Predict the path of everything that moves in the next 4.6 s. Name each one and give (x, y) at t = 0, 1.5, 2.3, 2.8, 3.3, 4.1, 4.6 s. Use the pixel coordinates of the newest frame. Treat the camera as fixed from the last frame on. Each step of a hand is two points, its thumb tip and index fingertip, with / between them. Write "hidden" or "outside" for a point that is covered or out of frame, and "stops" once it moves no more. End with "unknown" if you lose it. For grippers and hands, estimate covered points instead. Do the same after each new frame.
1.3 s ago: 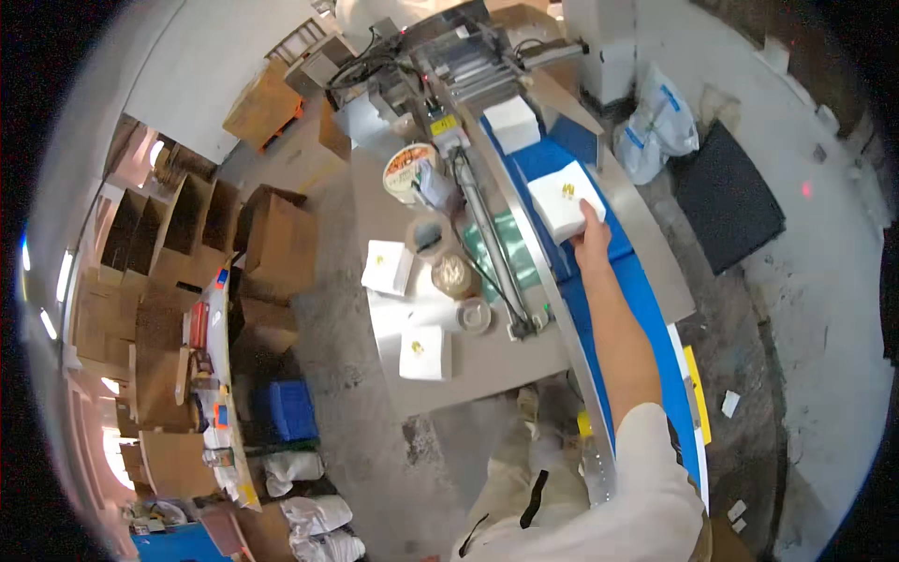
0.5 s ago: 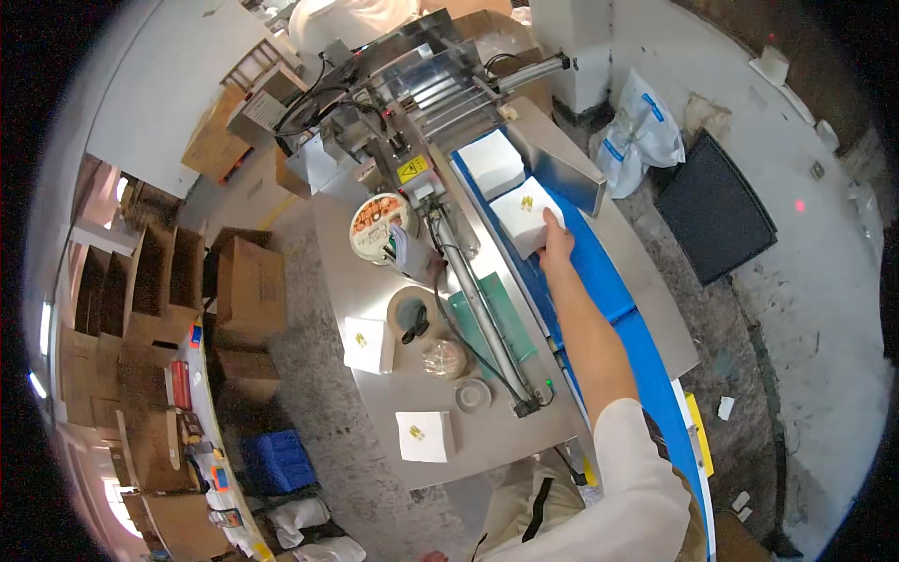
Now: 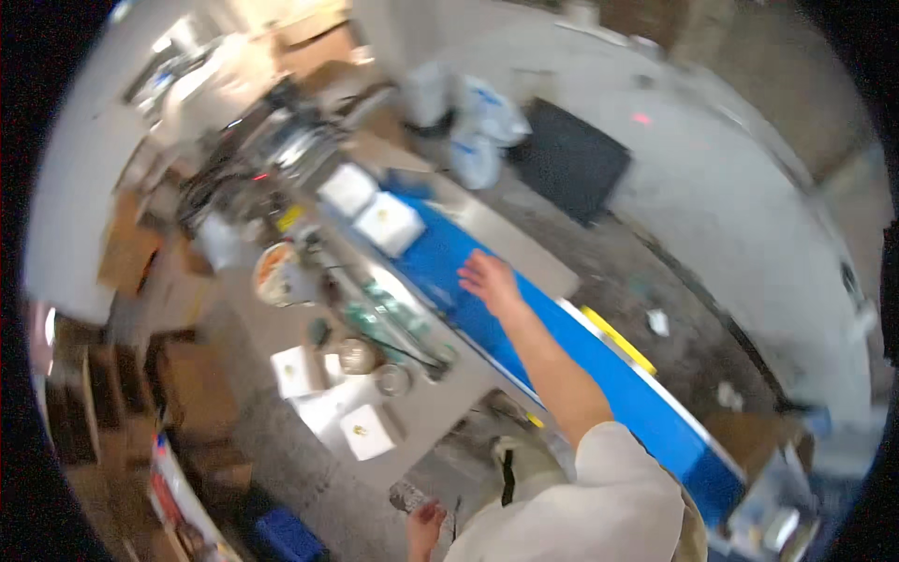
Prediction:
white napkin stack: hidden (781, 500) (719, 494) (603, 520) (450, 273) (422, 266) (422, 266)
left hand: (446, 510)/(445, 510) (747, 479)/(732, 467) (697, 493)/(705, 472) (595, 523)/(590, 484) (470, 526)/(462, 520) (478, 525)/(469, 517) (552, 528)/(549, 521)
right hand: (480, 254)/(473, 258) (779, 504)/(774, 503) (753, 484)/(733, 478) (620, 519)/(634, 462) (476, 273)/(478, 259) (496, 270)/(493, 270) (673, 488)/(668, 484)

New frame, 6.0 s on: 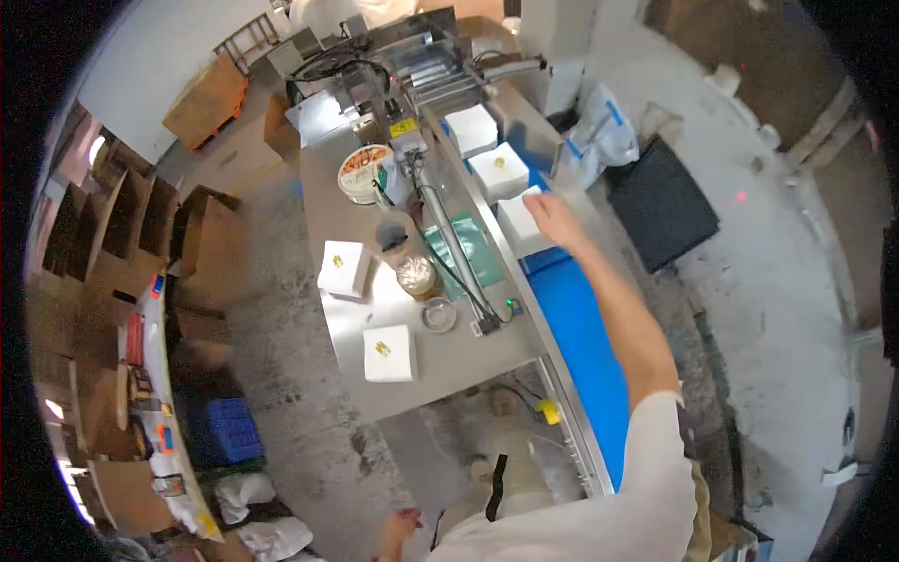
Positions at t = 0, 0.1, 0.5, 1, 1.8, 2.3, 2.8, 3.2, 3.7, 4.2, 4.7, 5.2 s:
white napkin stack: (525, 225) (525, 225) (528, 234) (546, 225) stops
left hand: (423, 511)/(423, 513) (418, 516)/(421, 519) (428, 509)/(426, 513) (425, 496)/(425, 498) (510, 538)/(516, 530) outside outside unknown
right hand: (531, 204)/(534, 213) (517, 186)/(522, 192) (501, 207)/(508, 211) (517, 191)/(525, 195) outside outside outside outside unknown

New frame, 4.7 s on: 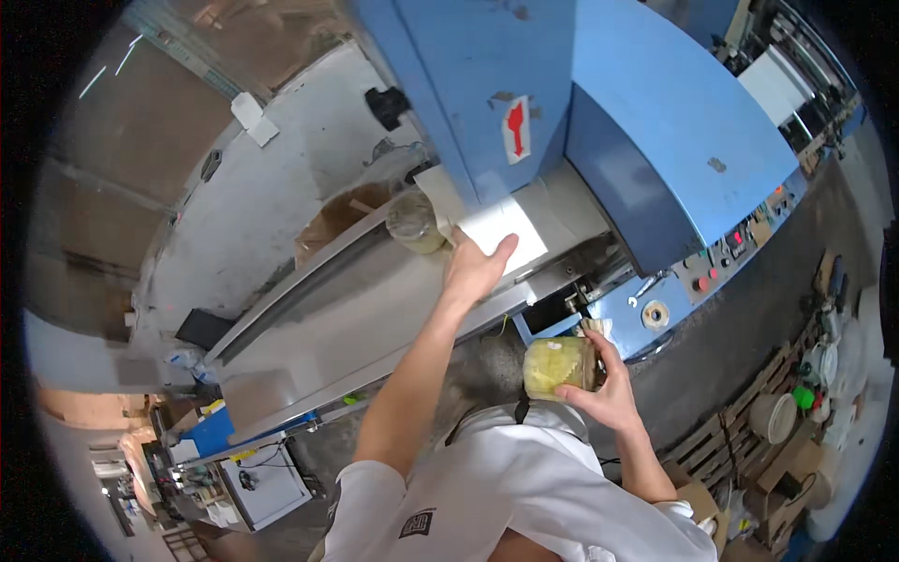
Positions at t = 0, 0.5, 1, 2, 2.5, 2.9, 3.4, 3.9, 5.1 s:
yellow-filled jar with foil top: (560, 368) (536, 365) (447, 278) (480, 262) stops
white napkin stack with gold logo: (499, 236) (475, 256) (339, 329) (356, 326) (363, 322) (353, 327) (358, 325) (363, 321) (361, 298)
thin stack of white napkins: hidden hidden hidden hidden (334, 343) (345, 335) (306, 361) (294, 366) (294, 366)
left hand: (514, 236)/(468, 221) (474, 259)/(459, 242) (338, 334)/(317, 306) (340, 348)/(353, 339) (342, 349)/(355, 342) (354, 348)/(363, 347) (294, 367)/(296, 359) (357, 331)/(360, 336) (343, 316)/(348, 318)
right hand: (565, 392)/(590, 332) (540, 391)/(562, 328) (456, 305)/(455, 243) (376, 297)/(396, 296) (376, 301)/(399, 291) (357, 342)/(358, 280) (367, 328)/(373, 271) (370, 305)/(402, 271) (368, 273)/(387, 257)

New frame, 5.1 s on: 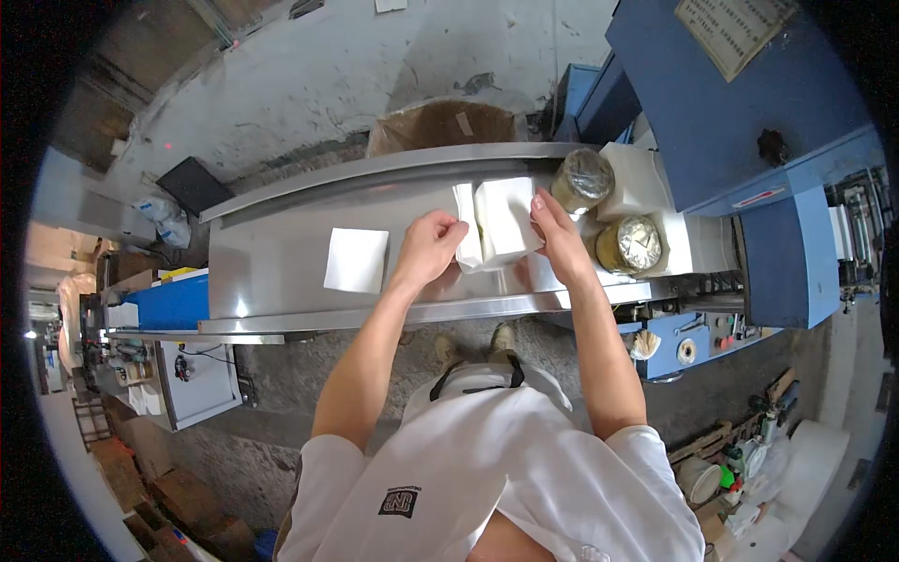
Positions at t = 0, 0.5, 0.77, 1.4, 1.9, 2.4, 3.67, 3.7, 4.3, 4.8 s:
few loose white napkins: (466, 225) (456, 226) (420, 184) hidden hidden hidden hidden hidden hidden hidden
few loose white napkins: hidden hidden hidden hidden (459, 214) (432, 172) hidden hidden hidden hidden
left hand: (467, 228)/(461, 232) (448, 226)/(446, 230) (398, 179)/(400, 184) (478, 223)/(480, 228) (476, 227)/(480, 232) (423, 174)/(433, 179) (480, 215)/(455, 193) (484, 217)/(459, 194) (477, 225)/(443, 195) (483, 226)/(457, 194)
right hand: (542, 199)/(541, 192) (542, 201)/(542, 194) (544, 199)/(544, 194) (547, 201)/(534, 206) (525, 204)/(508, 215) (545, 202)/(526, 212) (591, 205)/(521, 198) (591, 206)/(521, 199) (557, 228)/(535, 202) (543, 217)/(534, 206)

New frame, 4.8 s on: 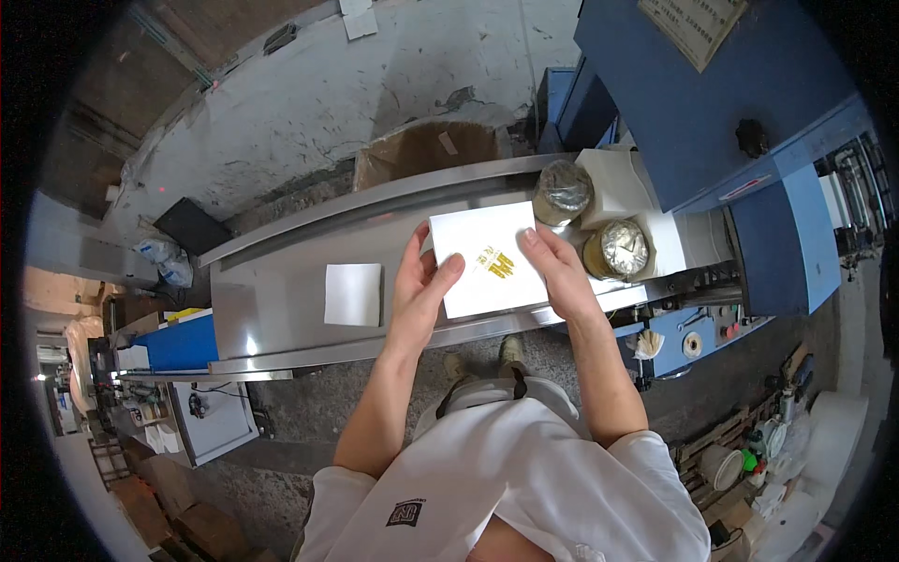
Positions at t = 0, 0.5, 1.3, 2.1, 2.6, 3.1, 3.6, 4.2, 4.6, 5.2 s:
white napkin stack with gold logo: (487, 259) (479, 257) (480, 253) (467, 274) (384, 296) (338, 296) (346, 292) (377, 280) (364, 282) (336, 295)
left hand: (463, 256)/(438, 225) (450, 255)/(449, 238) (453, 259)/(434, 244) (462, 268)/(463, 262) (376, 281)/(382, 269) (345, 280)/(344, 290) (355, 280)/(355, 289) (400, 324)/(362, 262) (370, 280)/(383, 265) (313, 296)/(357, 273)
right hand: (524, 239)/(516, 227) (508, 259)/(517, 226) (501, 275)/(528, 218) (472, 317)/(468, 285) (407, 284)/(419, 266) (366, 282)/(380, 261) (385, 279)/(401, 258) (432, 249)/(428, 246) (397, 276)/(410, 264) (377, 279)/(407, 241)

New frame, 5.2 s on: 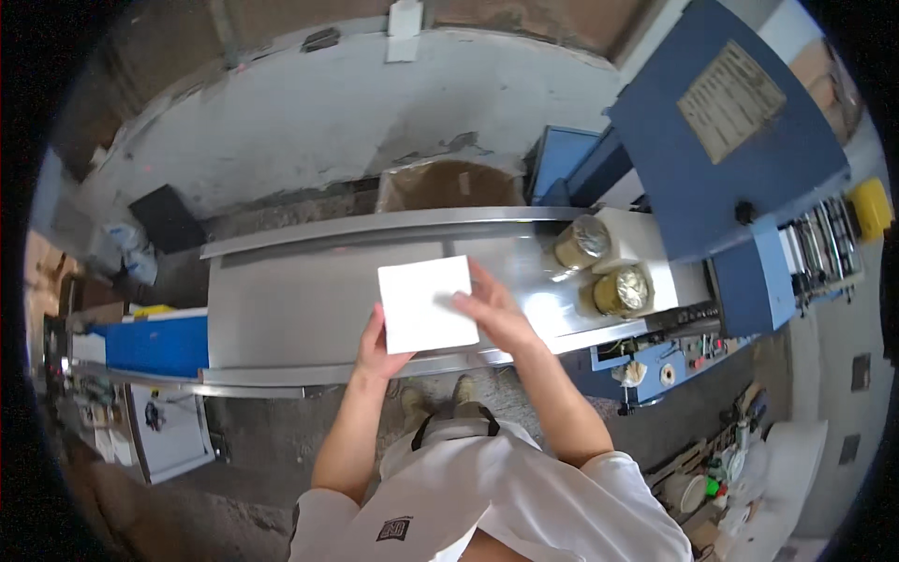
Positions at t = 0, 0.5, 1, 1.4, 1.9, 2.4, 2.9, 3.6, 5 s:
olive-colored jar with foil top: (582, 242) (582, 242) (593, 241) (565, 276) (565, 283) (569, 276) (613, 244) stops
white napkin stack with gold logo: (427, 303) (365, 321) (324, 307) stops
white napkin stack with gold logo: (625, 236) (625, 236) (625, 236) (625, 236) (600, 246) (607, 229) (499, 282) (510, 282) (521, 283)
left hand: (376, 305)/(420, 288) (347, 322)/(349, 307) (324, 264)/(312, 247) (611, 221)/(582, 207) (603, 219)/(585, 216) (584, 199)/(579, 198) (488, 261)/(477, 238) (489, 283)/(486, 283) (423, 287)/(431, 279)
right hand: (458, 295)/(470, 265) (410, 343)/(422, 312) (576, 254)/(600, 223) (549, 304)/(574, 261) (546, 310)/(569, 267) (549, 307)/(572, 264) (604, 248)/(614, 225) (551, 262)/(522, 267) (543, 271)/(545, 258)

